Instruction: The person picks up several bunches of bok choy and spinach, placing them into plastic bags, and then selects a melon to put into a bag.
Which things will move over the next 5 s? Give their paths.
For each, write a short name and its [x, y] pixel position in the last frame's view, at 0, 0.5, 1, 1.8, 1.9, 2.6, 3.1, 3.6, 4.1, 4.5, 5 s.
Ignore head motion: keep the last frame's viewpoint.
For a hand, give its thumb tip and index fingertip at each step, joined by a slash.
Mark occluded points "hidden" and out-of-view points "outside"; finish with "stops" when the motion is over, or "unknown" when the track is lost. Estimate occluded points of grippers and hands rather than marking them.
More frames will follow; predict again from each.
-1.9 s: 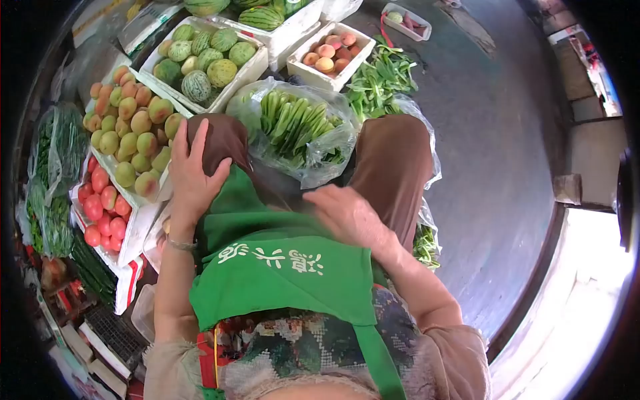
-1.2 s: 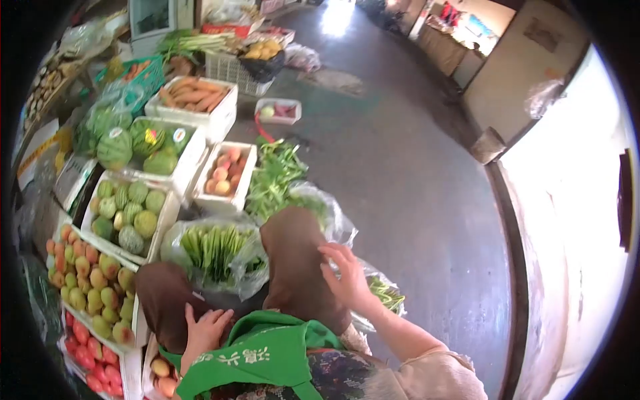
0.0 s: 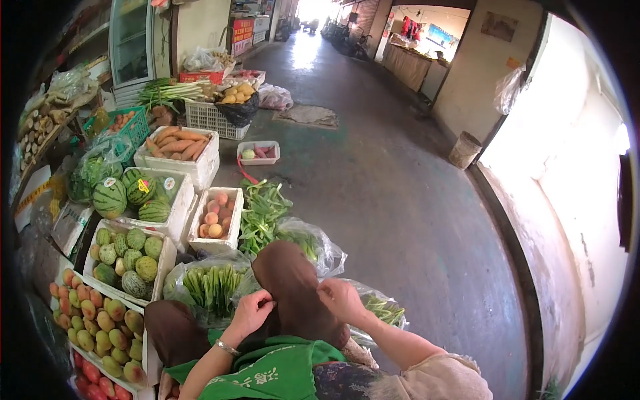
left hand: [274, 304]/[269, 302] [261, 296]/[258, 298] [261, 297]/[259, 299] [264, 299]/[261, 300] [262, 298]/[260, 300] [258, 297]/[256, 300] [258, 297]/[255, 300] [255, 297]/[252, 300] [275, 321]/[264, 318] [278, 328]/[272, 324] [272, 340]/[268, 339]
right hand: [320, 293]/[321, 289] [321, 273]/[322, 270] [315, 259]/[314, 250] [297, 240]/[298, 238] [294, 239]/[296, 237] [301, 243]/[301, 238] [332, 310]/[332, 306] [348, 312]/[348, 313] [327, 318]/[330, 311] [331, 317]/[332, 314] [333, 321]/[332, 320]

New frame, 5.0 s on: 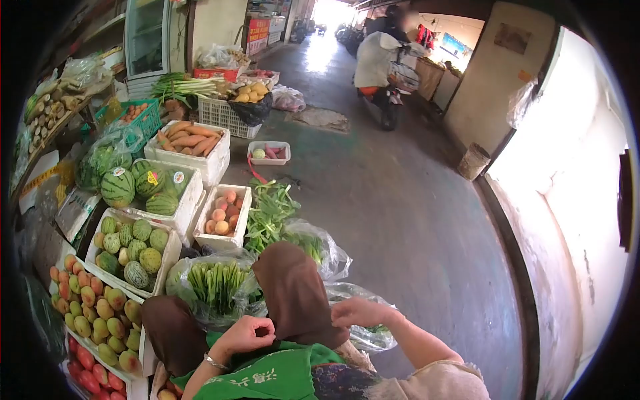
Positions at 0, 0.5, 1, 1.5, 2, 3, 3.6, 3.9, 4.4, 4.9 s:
left hand: [273, 339]/[270, 337] [272, 335]/[270, 334] [251, 306]/[253, 302] [270, 329]/[269, 322] [262, 334]/[264, 327] [193, 312]/[195, 303] [224, 316]/[230, 306] [200, 314]/[205, 299] [181, 305]/[185, 287] [174, 305]/[178, 286]
right hand: [336, 323]/[334, 323] [330, 305]/[328, 304] [307, 278]/[306, 273] [291, 279]/[292, 275] [336, 265]/[336, 262] [235, 317]/[230, 322] [263, 328]/[250, 307] [265, 349]/[237, 334] [278, 296]/[265, 288] [278, 293]/[268, 287]

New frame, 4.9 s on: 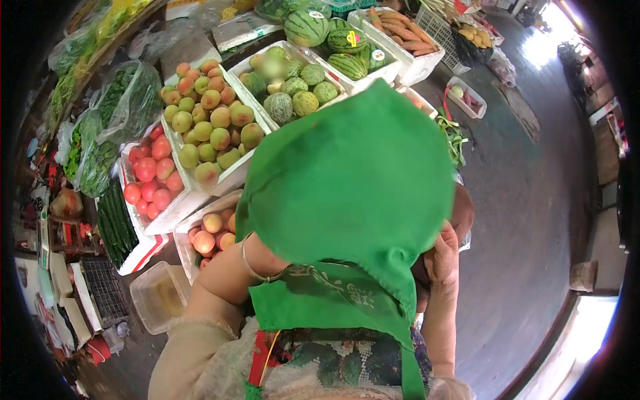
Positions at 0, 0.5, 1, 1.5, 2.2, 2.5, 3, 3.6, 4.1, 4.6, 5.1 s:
left hand: [345, 156]/[358, 141] [325, 234]/[341, 220] [356, 124]/[368, 125] [386, 137]/[395, 140] [391, 215]/[394, 171] [384, 198]/[422, 175] [450, 268]/[474, 236] [448, 260]/[473, 234] [483, 192]/[505, 188] [495, 191]/[520, 190] [507, 166]/[540, 163]

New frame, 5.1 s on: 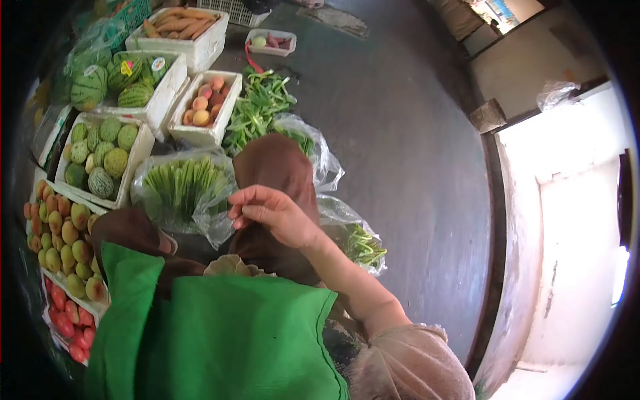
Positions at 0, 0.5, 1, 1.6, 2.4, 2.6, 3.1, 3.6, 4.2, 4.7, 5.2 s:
bok choy head: hidden hidden hidden hidden hidden hidden hidden [302, 149] [299, 148] [254, 112] [234, 107]
left hand: [127, 166]/[203, 80] [136, 365]/[144, 341] [170, 369]/[164, 316] [146, 323]/[148, 264] [145, 222]/[154, 190] [133, 235]/[133, 216] [148, 188]/[147, 183] [232, 130]/[233, 126] [254, 136]/[255, 139] [260, 121]/[264, 119] [246, 113]/[248, 110]
right hand: [246, 209]/[233, 201] [248, 210]/[234, 203] [249, 212]/[235, 203] [248, 207]/[234, 199] [250, 209]/[238, 199] [259, 211]/[245, 195] [320, 162]/[315, 157] [306, 158]/[306, 157] [301, 159]/[305, 159] [268, 126]/[262, 127] [261, 121]/[257, 123]

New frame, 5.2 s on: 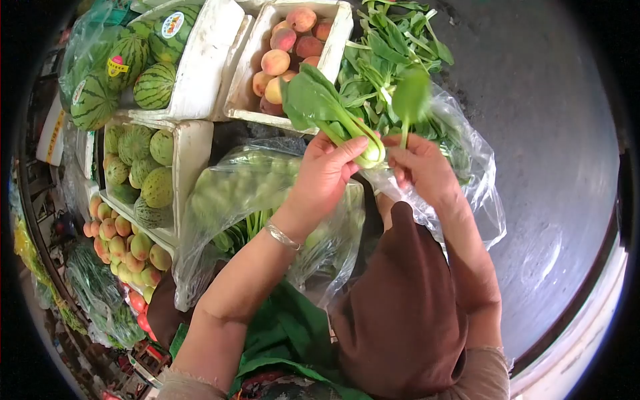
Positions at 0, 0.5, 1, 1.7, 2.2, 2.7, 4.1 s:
bok choy head: [332, 115] [340, 112] [322, 132] [323, 150] [330, 159] [329, 160] [319, 134]
bok choy head: hidden hidden hidden [426, 121] [424, 121] [431, 134] [363, 133]
left hand: [361, 140]/[365, 124] [364, 146]/[364, 129] [365, 153]/[369, 144] [364, 189]/[360, 181] [367, 198]/[364, 194] [366, 201]/[364, 196] [367, 157]/[371, 148]
right hand: [396, 147]/[386, 142] [370, 163]/[376, 136] [382, 154]/[377, 145] [420, 142]/[416, 132] [418, 127]/[422, 109] [446, 152]/[448, 139] [383, 169]/[380, 161]

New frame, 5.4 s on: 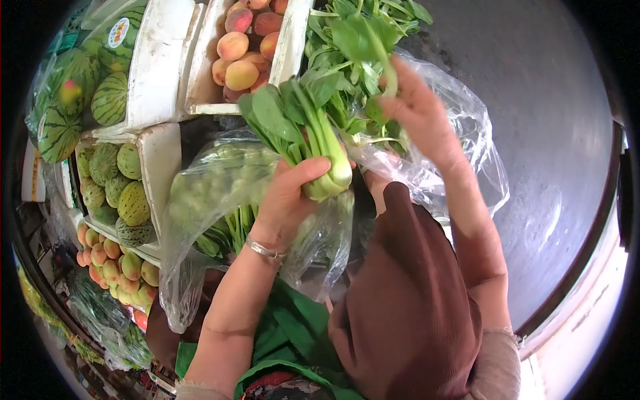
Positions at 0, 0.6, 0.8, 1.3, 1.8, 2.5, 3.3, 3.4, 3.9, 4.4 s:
bok choy head: [275, 130] [279, 140] [280, 143] [287, 145] [276, 144] [271, 127] [269, 152] [268, 154] [273, 159] [284, 157]
bok choy head: [315, 135] [319, 153] [323, 157] [327, 160] [314, 154] [315, 132] [309, 155] [310, 161] [310, 168] [320, 164]
small bok choy head: hidden [424, 128] [417, 126] [430, 114] [398, 119] [338, 125] [295, 150] [293, 153] [296, 157] [306, 155]
clear plastic bag: [448, 145] [448, 145] [448, 145] [448, 145] [448, 145] [448, 145] [448, 145] [448, 145] [442, 134] [460, 135]
left hand: [325, 156]/[329, 127] [334, 178]/[333, 156] [339, 179]/[334, 168] [344, 177]/[342, 168] [331, 171]/[331, 165] [351, 148]/[343, 126] [331, 169]/[331, 153] [332, 177]/[331, 164] [334, 185]/[331, 174] [344, 183]/[341, 171]
right hand: [389, 95]/[391, 63] [415, 143]/[407, 133] [426, 130]/[425, 119] [445, 112]/[447, 93] [432, 112]/[422, 101] [376, 114]/[360, 119] [398, 38]/[403, 44] [401, 55]/[407, 47] [485, 80]/[481, 80] [497, 95]/[507, 71]

